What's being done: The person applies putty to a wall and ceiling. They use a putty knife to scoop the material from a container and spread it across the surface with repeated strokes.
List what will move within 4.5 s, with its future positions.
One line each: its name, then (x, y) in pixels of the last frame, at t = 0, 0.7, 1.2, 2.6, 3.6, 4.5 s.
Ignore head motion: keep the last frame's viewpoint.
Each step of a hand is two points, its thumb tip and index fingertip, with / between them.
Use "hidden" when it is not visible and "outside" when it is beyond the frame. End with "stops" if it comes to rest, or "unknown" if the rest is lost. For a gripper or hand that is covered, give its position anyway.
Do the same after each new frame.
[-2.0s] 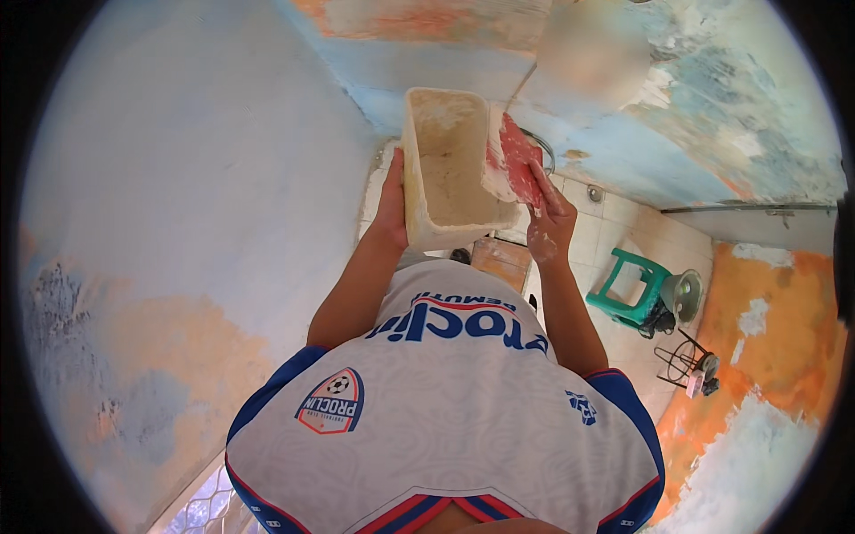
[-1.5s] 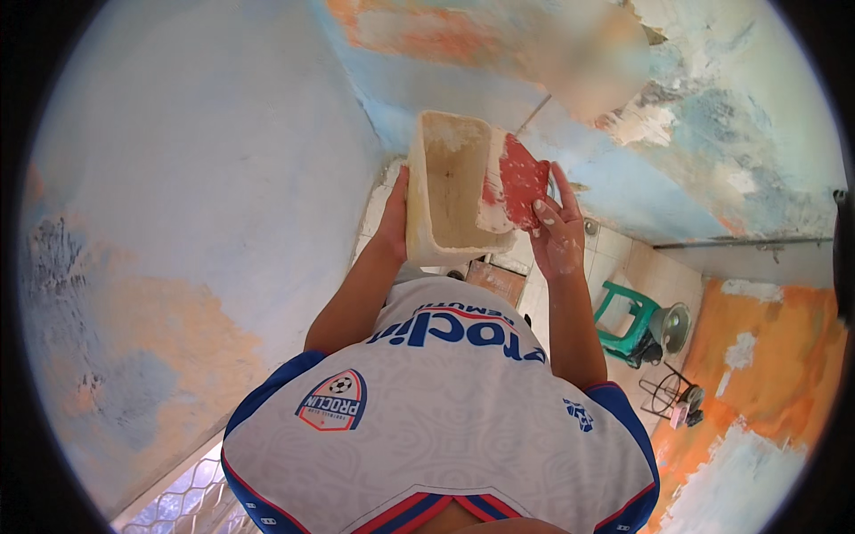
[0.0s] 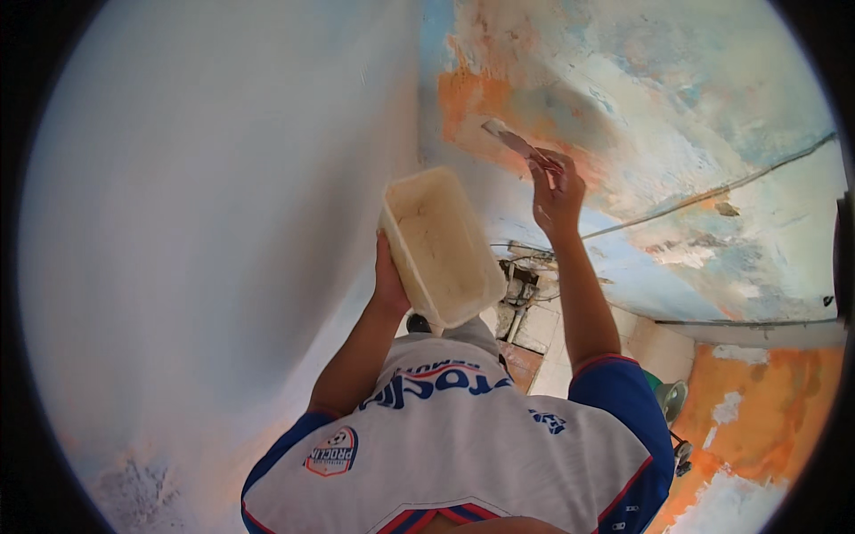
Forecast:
cream plastic putty container: (441, 248) (418, 269) (414, 267) (416, 271) (442, 275) (399, 261)
red putty knife: (517, 143) (523, 120) (517, 120) (471, 114) (564, 165) (509, 97)
left hand: (379, 230)/(422, 214) (363, 262)/(399, 247) (356, 262)/(391, 246) (359, 260)/(392, 249) (387, 261)/(421, 250) (341, 262)/(373, 243)
right hand: (533, 162)/(540, 152) (526, 132)/(537, 130) (518, 130)/(530, 135) (473, 130)/(486, 128) (560, 174)/(566, 177) (507, 106)/(520, 102)

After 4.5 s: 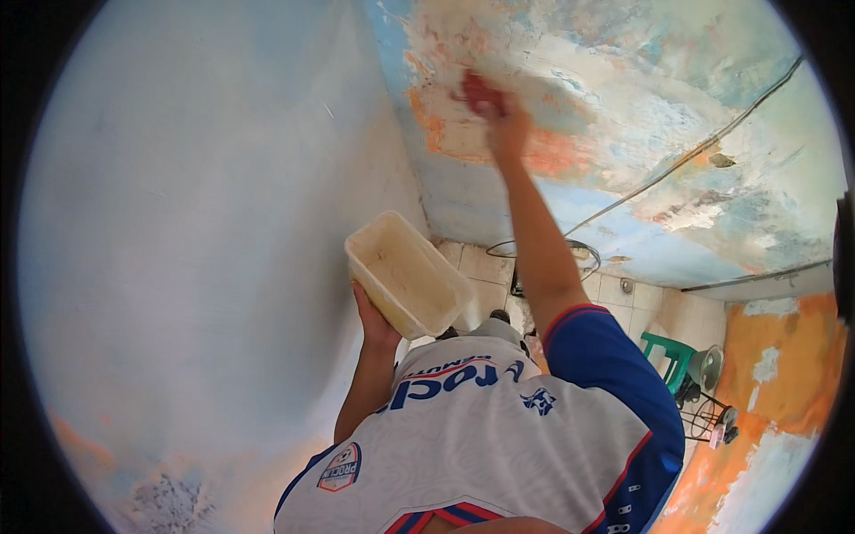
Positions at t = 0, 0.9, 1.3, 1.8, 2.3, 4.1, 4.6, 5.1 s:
cream plastic putty container: (407, 274) (418, 274) (422, 276) (427, 278) (427, 286) (404, 301) (404, 288) (407, 294)
red putty knife: (482, 96) (597, 156) (615, 143) (468, 120) (479, 156) (520, 146) (449, 133) (463, 137)
right hand: (482, 105)/(494, 98) (592, 165)/(600, 164) (617, 147)/(626, 147) (467, 128)/(476, 127) (481, 168)/(492, 167) (516, 151)/(521, 145) (452, 146)/(460, 147) (467, 147)/(472, 148)

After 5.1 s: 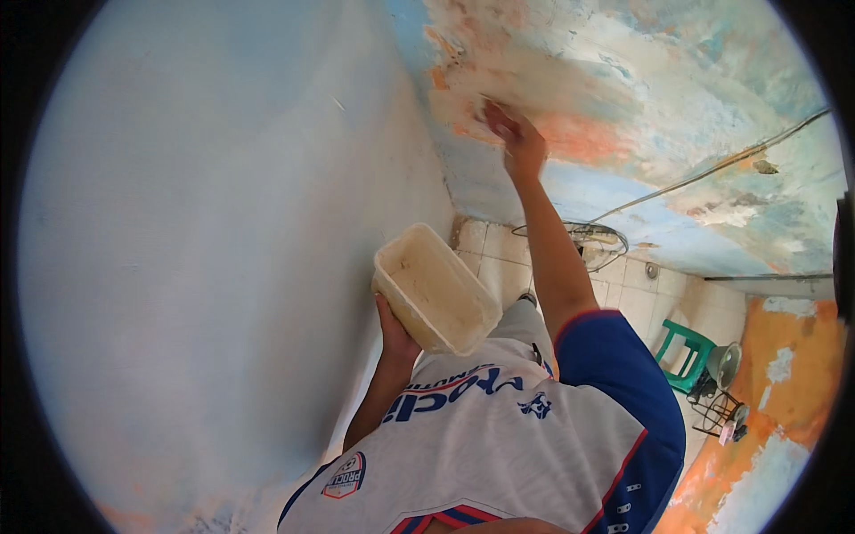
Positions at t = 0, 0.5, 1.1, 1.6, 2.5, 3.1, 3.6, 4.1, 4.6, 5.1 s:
cream plastic putty container: (434, 288) (437, 289) (440, 289) (448, 288) (510, 284) (499, 245) (489, 211) (465, 225) (455, 226) (458, 229)
red putty knife: (498, 117) (559, 156) (576, 162) (561, 160) (610, 191) (600, 192) (633, 172) (659, 184) (646, 179) (582, 146)
right hand: (502, 129)/(508, 131) (550, 160)/(550, 163) (576, 178)/(576, 171) (569, 177)/(569, 177) (607, 198)/(611, 202) (611, 194)/(613, 194) (640, 186)/(642, 189) (650, 195)/(651, 204) (642, 188)/(644, 188) (586, 159)/(591, 154)

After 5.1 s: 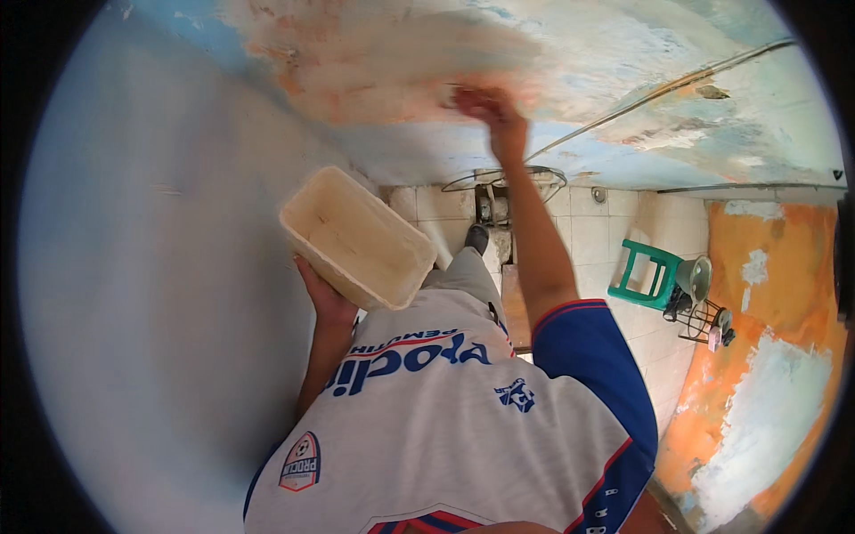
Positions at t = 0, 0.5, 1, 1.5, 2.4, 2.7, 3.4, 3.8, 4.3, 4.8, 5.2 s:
cream plastic putty container: (357, 239) (352, 252) (353, 244) (369, 243) (398, 240) (433, 234) (493, 245) (497, 249) (472, 245) (390, 237) (342, 234)
red putty knife: (472, 100) (360, 162) (451, 157) (522, 129) (559, 145) (521, 104) (591, 105) (568, 93) (574, 98) (529, 140) (349, 274)
right hand: (480, 113)/(484, 106) (374, 170)/(383, 167) (460, 165)/(466, 167) (521, 136)/(524, 138) (567, 156)/(573, 161) (532, 120)/(540, 124) (592, 115)/(599, 121) (580, 110)/(588, 112) (593, 117)/(596, 115) (557, 156)/(562, 154) (397, 281)/(389, 260)

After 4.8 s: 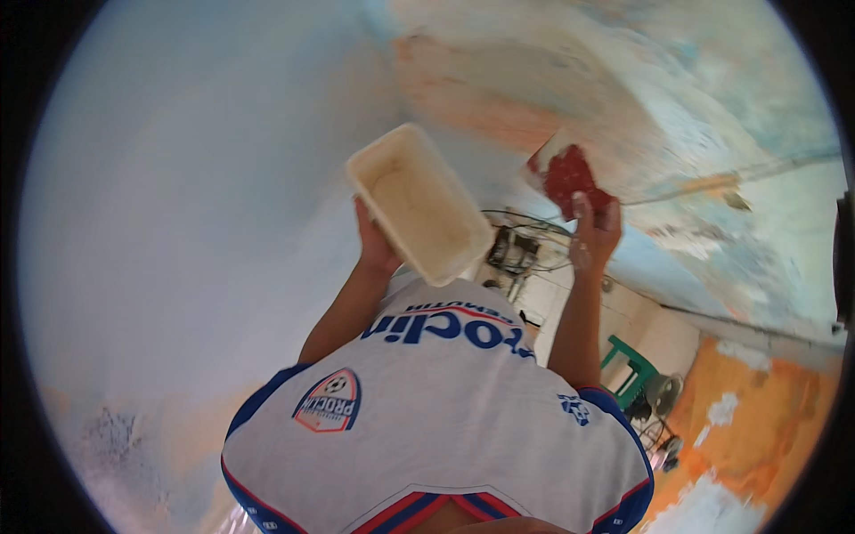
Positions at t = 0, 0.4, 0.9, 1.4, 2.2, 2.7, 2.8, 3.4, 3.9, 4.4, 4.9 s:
cream plastic putty container: (418, 203) (384, 175) (417, 180) (465, 206) (475, 232) (428, 199) (419, 196) (386, 193) (392, 197) stops
red putty knife: (565, 174) (390, 179) (407, 198) (473, 235) (517, 266) (519, 189) (520, 151) (452, 67) (450, 80) (413, 68) (414, 35)
left hand: (354, 194)/(399, 171) (310, 161)/(359, 130) (340, 176)/(394, 138) (389, 213)/(425, 169) (403, 242)/(434, 198) (363, 216)/(392, 182) (354, 212)/(383, 180) (321, 192)/(360, 172) (327, 183)/(370, 169) (331, 187)/(373, 175) (331, 190)/(373, 179)
right hand: (582, 195)/(587, 197) (423, 201)/(427, 180) (425, 215)/(428, 192) (496, 249)/(499, 233) (529, 272)/(528, 255) (542, 211)/(554, 206) (538, 171)/(551, 168) (446, 77)/(462, 75) (439, 86)/(453, 87) (420, 78)/(432, 75) (419, 54)/(435, 55)

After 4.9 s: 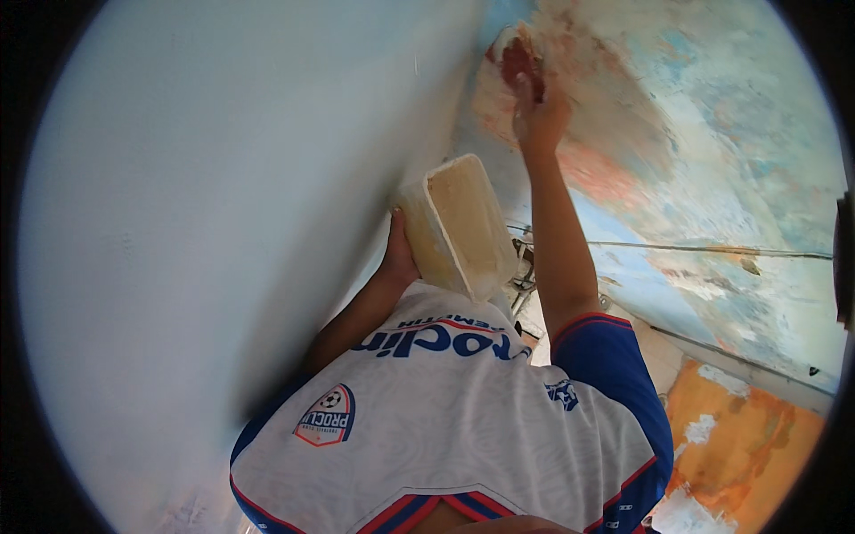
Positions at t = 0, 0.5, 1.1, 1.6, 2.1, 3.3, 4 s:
red putty knife: (518, 61) (559, 101) (506, 89) (509, 86) (503, 92) (521, 127) (497, 112)
left hand: (393, 207)/(435, 200) (389, 210)/(431, 201) (390, 211)/(433, 203) (387, 214)/(429, 204) (386, 214)/(430, 204) (384, 223)/(419, 204) (378, 220)/(414, 202)
right hand: (521, 84)/(534, 89) (548, 101)/(559, 101) (513, 106)/(523, 100) (518, 105)/(527, 104) (513, 108)/(526, 108) (525, 145)/(532, 144) (505, 126)/(511, 125)

